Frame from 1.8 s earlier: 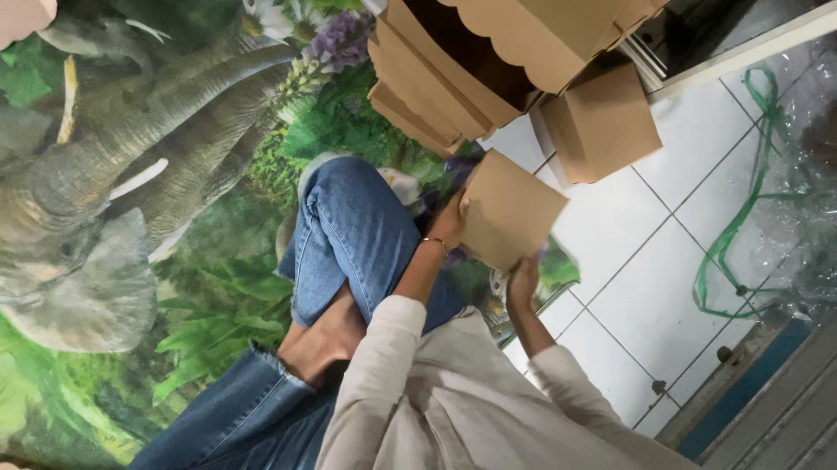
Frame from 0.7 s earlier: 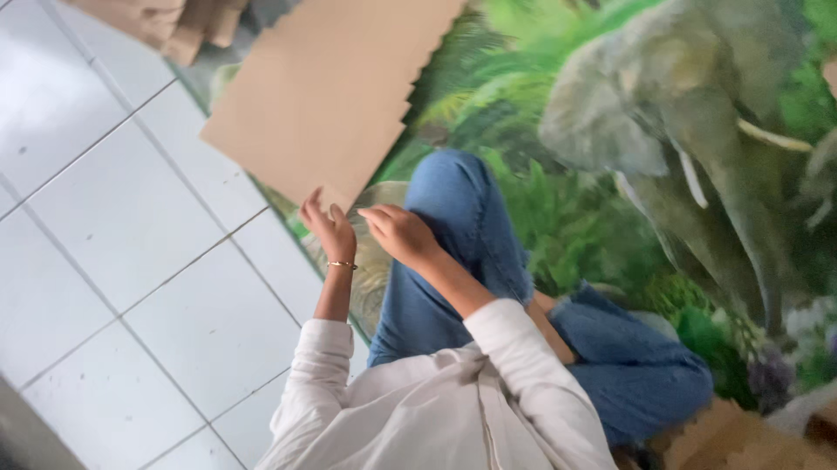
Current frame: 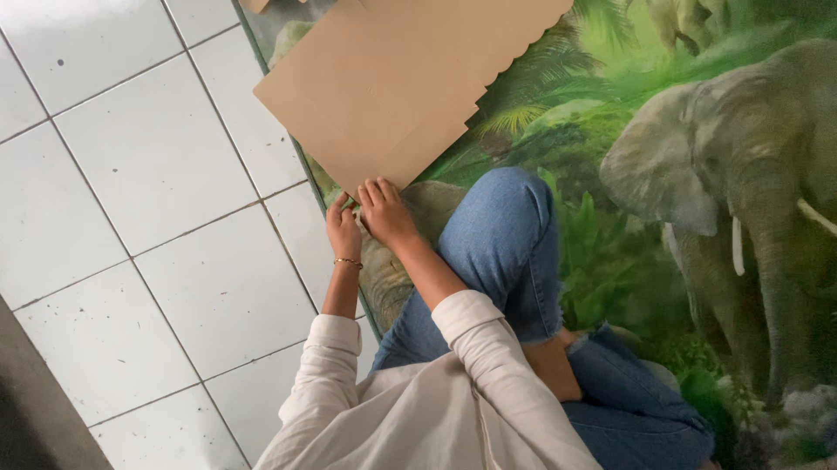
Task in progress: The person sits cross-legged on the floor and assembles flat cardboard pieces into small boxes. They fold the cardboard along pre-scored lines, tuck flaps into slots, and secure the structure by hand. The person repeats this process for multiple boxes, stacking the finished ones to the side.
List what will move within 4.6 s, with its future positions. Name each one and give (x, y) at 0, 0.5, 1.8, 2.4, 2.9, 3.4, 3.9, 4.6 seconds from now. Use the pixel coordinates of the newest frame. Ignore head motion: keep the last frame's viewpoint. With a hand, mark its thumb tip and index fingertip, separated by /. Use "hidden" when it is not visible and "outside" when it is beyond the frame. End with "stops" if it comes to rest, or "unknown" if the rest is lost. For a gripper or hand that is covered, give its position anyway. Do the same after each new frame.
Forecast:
scalloped cardboard box blank: (405, 72) (415, 96) (752, 188) (802, 196) (798, 201) (826, 235) (796, 193) (786, 194)
left hand: (348, 211)/(346, 193) (336, 168)/(342, 164) (613, 234)/(603, 237) (627, 184)/(627, 182) (604, 230)/(600, 223) (696, 234)/(660, 236) (715, 237)/(762, 223) (648, 176)/(666, 151)
right hand: (362, 207)/(360, 187) (428, 190)/(415, 184) (642, 269)/(641, 269) (671, 276)/(696, 277) (659, 288)/(666, 279) (734, 311)/(727, 308) (797, 179)/(817, 167) (733, 236)/(768, 234)

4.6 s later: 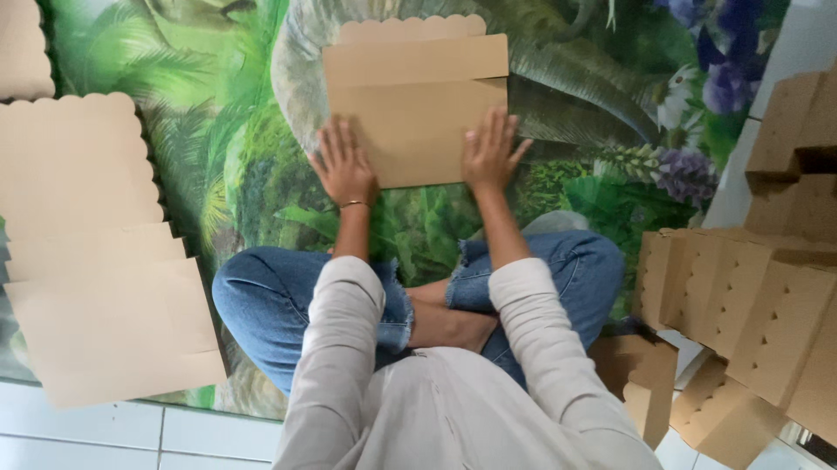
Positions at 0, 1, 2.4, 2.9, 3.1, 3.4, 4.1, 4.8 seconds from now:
scalloped cardboard box blank: (416, 111) (418, 114) (433, 120) (429, 131) (415, 124) (374, 135) (355, 141) (346, 139)
left hand: (361, 148)/(346, 120) (358, 151)/(328, 150) (347, 189)/(350, 180) (434, 233)/(447, 181) (434, 211)/(455, 177) (405, 199)/(405, 179) (406, 197)/(405, 198) (394, 168)/(395, 167)
right hand: (471, 131)/(491, 106) (473, 171)/(494, 140) (466, 195)/(512, 163) (504, 189)/(510, 180) (481, 190)/(489, 183) (426, 252)/(430, 240) (439, 207)/(431, 195) (474, 183)/(490, 153)

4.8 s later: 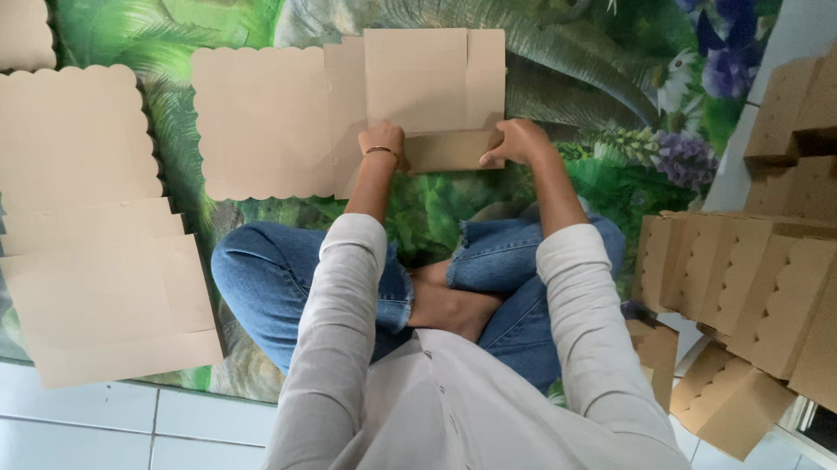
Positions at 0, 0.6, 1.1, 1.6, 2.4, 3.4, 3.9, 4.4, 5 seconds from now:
scalloped cardboard box blank: (353, 115) (356, 116) (356, 115) (360, 116) (353, 117) (400, 97) (403, 95) (409, 106) (410, 104)
left hand: (400, 146)/(401, 146) (465, 175)/(420, 129) (460, 173)/(433, 127) (428, 172)/(392, 121) (430, 168)/(361, 120) (294, 154)/(248, 124) (291, 155)/(249, 120) (374, 187)/(378, 167) (393, 170)/(386, 166)
right hand: (481, 161)/(496, 133) (474, 166)/(511, 139) (466, 170)/(511, 137) (473, 170)/(515, 129) (468, 166)/(518, 105) (414, 204)/(403, 169) (413, 173)/(402, 161) (411, 179)/(411, 175) (423, 165)/(433, 157)

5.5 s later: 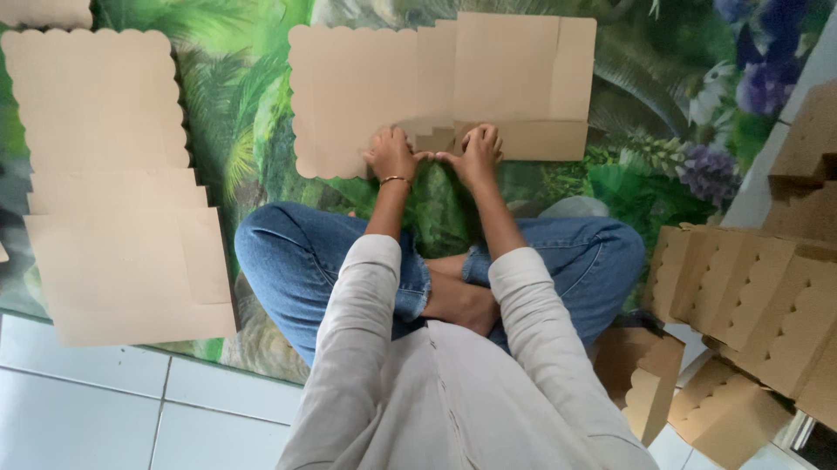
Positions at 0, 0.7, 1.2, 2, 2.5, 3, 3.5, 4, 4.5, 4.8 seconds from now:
scalloped cardboard box blank: (441, 91) (457, 96) (477, 97) (480, 92) (479, 90) (481, 91) (483, 89) (477, 91) (479, 91) (481, 100)
left hand: (425, 158)/(404, 140) (330, 140)/(300, 121) (390, 187)/(387, 158) (387, 152)/(383, 149) (359, 153)/(353, 143) (376, 154)/(345, 140) (401, 159)/(347, 128) (350, 152)/(319, 128) (316, 131)/(295, 125) (443, 175)/(415, 175)
right hand: (438, 157)/(467, 146) (419, 191)/(415, 164) (430, 172)/(428, 162) (431, 159)/(433, 153) (430, 157)/(434, 152) (426, 154)/(440, 140) (409, 156)/(435, 139) (438, 156)/(459, 134) (461, 150)/(465, 141) (553, 156)/(557, 141)

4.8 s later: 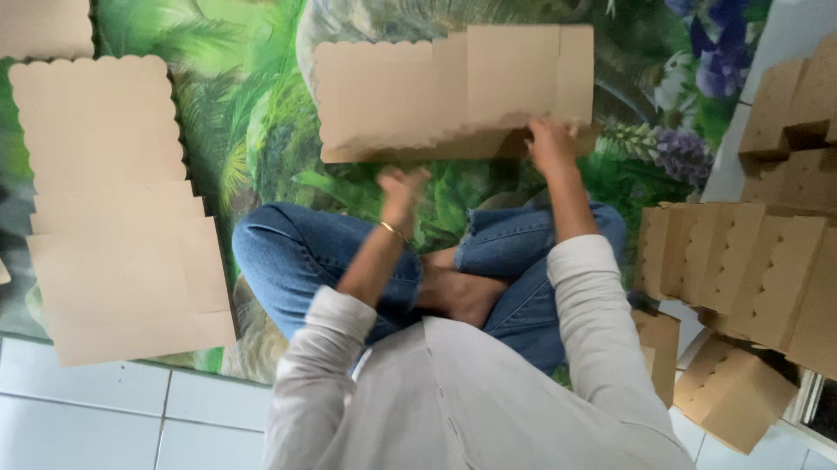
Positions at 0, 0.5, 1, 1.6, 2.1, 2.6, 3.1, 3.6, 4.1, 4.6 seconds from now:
scalloped cardboard box blank: (455, 97) (399, 67) (458, 86) (449, 88) (453, 92) (465, 116) (464, 120) (466, 113) stops
left hand: (425, 167)/(399, 171) (426, 156)/(382, 148) (368, 140)/(379, 108) (443, 187)/(439, 156) (448, 168)/(448, 147) (414, 173)/(420, 162) (411, 168)/(410, 169) (406, 137)/(407, 144) (398, 149)/(382, 105) (386, 154)/(362, 104)
right hand: (527, 143)/(529, 129) (422, 164)/(404, 158) (498, 156)/(497, 157) (481, 169)/(484, 160) (481, 176)/(484, 148) (471, 182)/(460, 148) (446, 164)/(443, 162) (450, 153)/(449, 147) (439, 150)/(463, 114) (468, 153)/(493, 109)

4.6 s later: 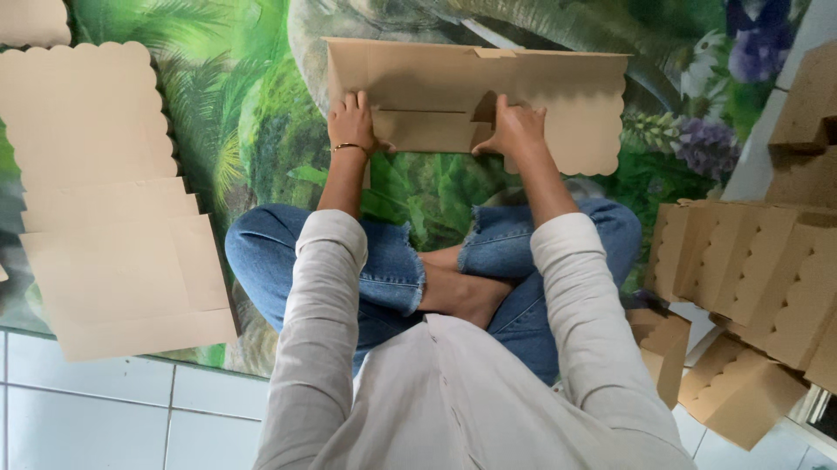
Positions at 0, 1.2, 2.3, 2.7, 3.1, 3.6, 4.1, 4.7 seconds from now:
scalloped cardboard box blank: (475, 104) (472, 108) (468, 96) (477, 97) (471, 102) (377, 106) stops
left hand: (388, 152)/(362, 99) (432, 154)/(373, 94) (331, 141)/(329, 139) (353, 139)/(327, 137) (357, 139)/(332, 139) (370, 158)/(374, 152) (415, 189)/(420, 170) (426, 165)/(424, 167)
right hand: (476, 153)/(504, 104) (438, 153)/(460, 81) (364, 146)/(368, 141) (357, 143)/(379, 115) (368, 158)/(388, 130) (463, 198)/(464, 171) (456, 185)/(455, 178) (453, 179)/(453, 169)

